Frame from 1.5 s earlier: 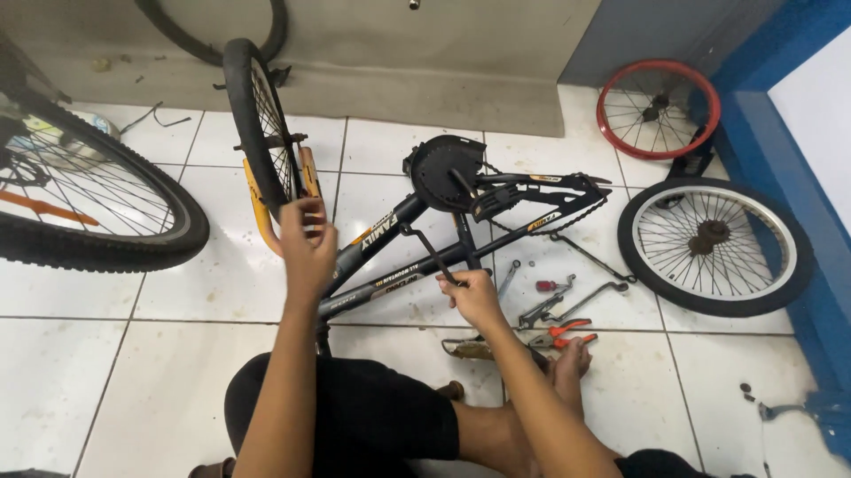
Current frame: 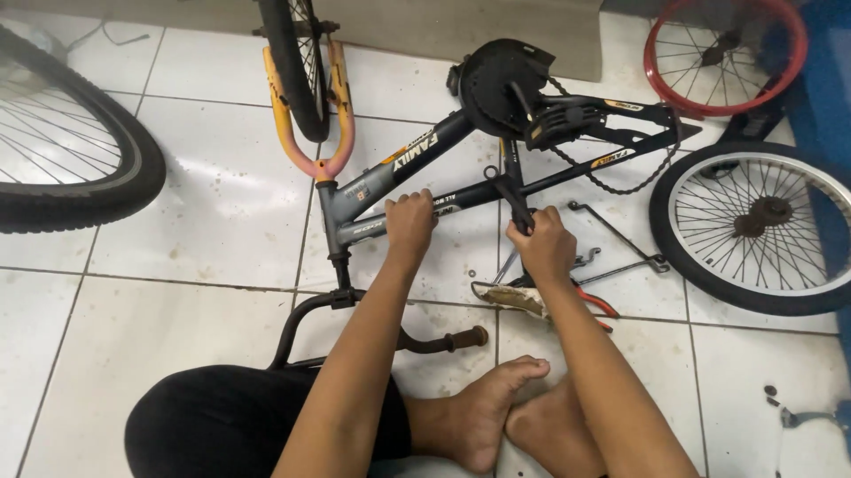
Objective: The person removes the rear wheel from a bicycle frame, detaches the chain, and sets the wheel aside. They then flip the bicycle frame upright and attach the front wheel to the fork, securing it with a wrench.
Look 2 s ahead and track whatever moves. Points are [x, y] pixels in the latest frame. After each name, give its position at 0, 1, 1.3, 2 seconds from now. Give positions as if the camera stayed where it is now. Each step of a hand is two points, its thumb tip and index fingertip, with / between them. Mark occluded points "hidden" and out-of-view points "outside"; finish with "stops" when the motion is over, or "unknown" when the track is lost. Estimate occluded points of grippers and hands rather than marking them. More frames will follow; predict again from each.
black offset ring wrench: [513, 200] [379, 226] [466, 231] [542, 254]
left hand: [431, 219]/[424, 208] [338, 247]/[320, 216] [420, 269]/[424, 253] [552, 293]/[538, 297]
right hand: [514, 225]/[532, 235] [385, 244]/[391, 243] [484, 253]/[487, 251] [559, 269]/[563, 258]

